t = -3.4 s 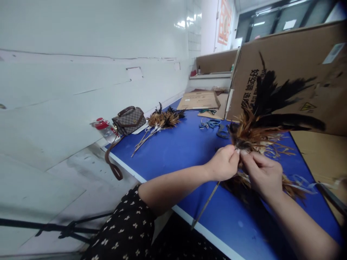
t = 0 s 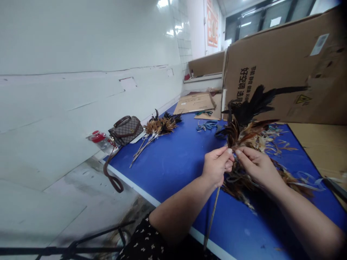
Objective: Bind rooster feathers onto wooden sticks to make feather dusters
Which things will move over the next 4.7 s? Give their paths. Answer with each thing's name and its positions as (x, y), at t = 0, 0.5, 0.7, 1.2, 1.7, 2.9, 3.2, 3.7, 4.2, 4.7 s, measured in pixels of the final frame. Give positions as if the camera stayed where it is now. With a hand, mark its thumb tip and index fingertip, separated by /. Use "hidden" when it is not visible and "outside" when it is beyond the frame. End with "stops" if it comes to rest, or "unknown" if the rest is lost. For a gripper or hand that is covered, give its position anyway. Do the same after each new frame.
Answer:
feather duster on wooden stick: (235, 141) (237, 143) (237, 143) (239, 142) (238, 144) (248, 141) (250, 144) (246, 142) (239, 145) (235, 146)
left hand: (238, 148)/(232, 156) (241, 150)/(234, 157) (242, 152)/(237, 157) (244, 154)/(243, 156) (240, 155)/(237, 164) (247, 154)/(242, 156) (254, 162)/(244, 166) (252, 157)/(242, 161) (243, 151)/(237, 154) (243, 153)/(236, 155)
right hand: (234, 151)/(234, 159) (233, 152)/(236, 158) (235, 151)/(242, 162) (235, 148)/(241, 160) (234, 157)/(239, 159) unknown

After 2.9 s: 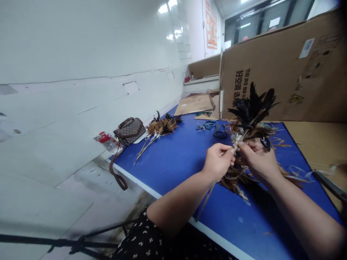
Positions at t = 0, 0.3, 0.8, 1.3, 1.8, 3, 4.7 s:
feather duster on wooden stick: (240, 137) (240, 139) (237, 138) (231, 141) (228, 141) (223, 143) (221, 141)
left hand: (239, 148)/(235, 151) (242, 154)/(236, 159) (241, 150)/(235, 155) (233, 145)/(230, 149) (234, 147)/(229, 150) (225, 150)/(219, 152) (228, 145)/(223, 149)

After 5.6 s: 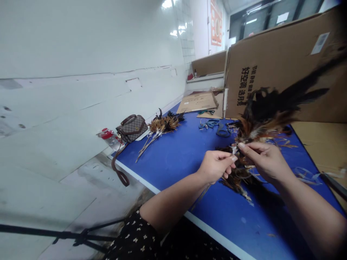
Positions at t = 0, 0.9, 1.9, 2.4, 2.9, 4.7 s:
feather duster on wooden stick: (243, 139) (248, 132) (246, 133) (274, 123) (309, 110) (267, 130)
left hand: (241, 156)/(236, 166) (256, 160)/(236, 160) (257, 159)/(237, 159) (225, 152)/(223, 155) (226, 150)/(227, 150) (264, 137)/(253, 143)

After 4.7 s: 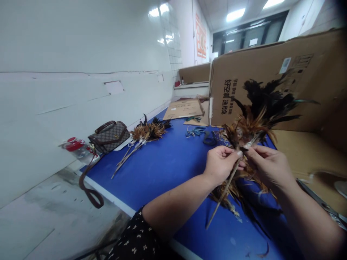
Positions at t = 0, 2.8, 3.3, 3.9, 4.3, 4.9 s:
feather duster on wooden stick: (249, 142) (246, 140) (243, 142) (240, 144) (244, 143) (233, 133)
left hand: (248, 150)/(238, 155) (242, 148)/(238, 156) (236, 153)/(238, 159) (240, 157)/(236, 163) (242, 152)/(238, 159) (231, 145)/(227, 149)

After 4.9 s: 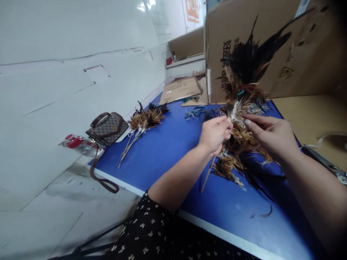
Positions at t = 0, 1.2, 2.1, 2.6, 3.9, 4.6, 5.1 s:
feather duster on wooden stick: (237, 105) (203, 93) (242, 112) (249, 118) (250, 107) (252, 113) (226, 106)
tuft of long black feathers: (257, 181) hidden (263, 121) (303, 116) (295, 89) (297, 92) (259, 79)
left hand: (235, 118)/(230, 123) (204, 105)/(203, 106) (240, 126)/(235, 129) (251, 130)/(245, 139) (247, 125)/(242, 132) (251, 129)/(244, 135) (231, 115)/(229, 120)

